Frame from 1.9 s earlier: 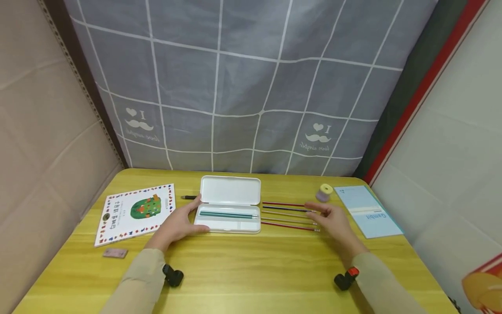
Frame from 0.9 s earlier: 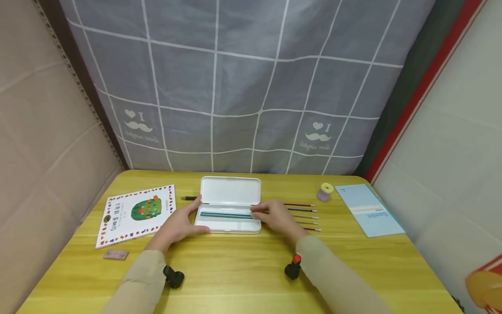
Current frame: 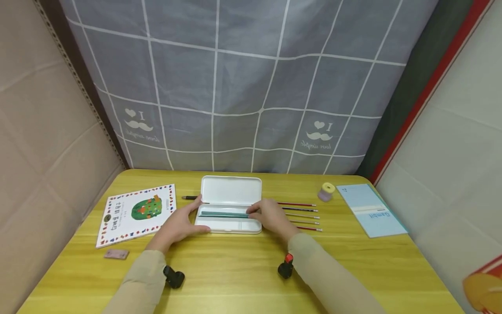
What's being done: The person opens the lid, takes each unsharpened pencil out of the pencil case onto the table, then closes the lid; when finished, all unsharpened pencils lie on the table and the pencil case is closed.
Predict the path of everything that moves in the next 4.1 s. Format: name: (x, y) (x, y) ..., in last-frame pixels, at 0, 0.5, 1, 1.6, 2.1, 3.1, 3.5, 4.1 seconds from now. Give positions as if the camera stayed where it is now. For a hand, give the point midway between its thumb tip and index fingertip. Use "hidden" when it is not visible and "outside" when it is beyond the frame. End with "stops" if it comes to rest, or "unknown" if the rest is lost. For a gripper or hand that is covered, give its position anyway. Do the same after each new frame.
green pencil: (227, 214) (235, 203) (250, 204) (279, 214) (292, 228) stops
right hand: (246, 216) (249, 213) (271, 210) (300, 219) (311, 233) (309, 223) (297, 207) (263, 210)

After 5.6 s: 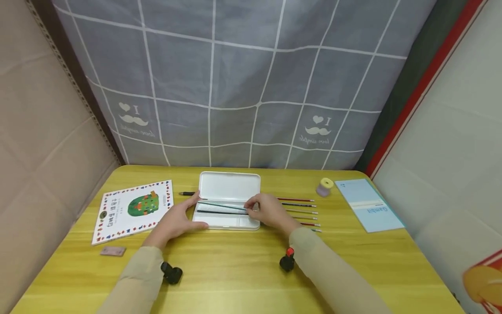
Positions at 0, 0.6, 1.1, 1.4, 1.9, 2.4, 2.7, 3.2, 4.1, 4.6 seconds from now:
teal striped pencil: (225, 206) (253, 200) (284, 218) (293, 227) (292, 231) stops
right hand: (245, 212) (274, 207) (303, 224) (312, 233) (311, 236) (307, 222) (299, 204) (261, 202) (245, 212) (245, 214)

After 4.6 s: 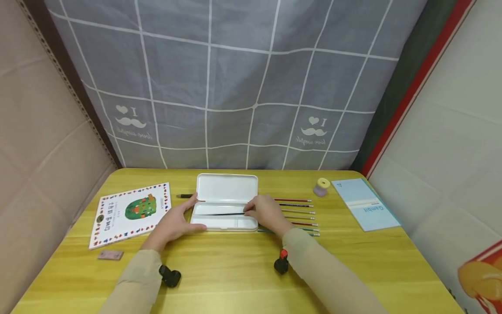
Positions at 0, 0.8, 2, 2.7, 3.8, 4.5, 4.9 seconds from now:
white hinged pencil case: (226, 203) (226, 203) (226, 203) (226, 203) (226, 203) (226, 204) (225, 214)
black pencil: (225, 214) (233, 208) (285, 234) (288, 239) stops
right hand: (243, 215) (254, 210) (309, 235) (310, 245) (259, 193) (256, 197) (253, 217)

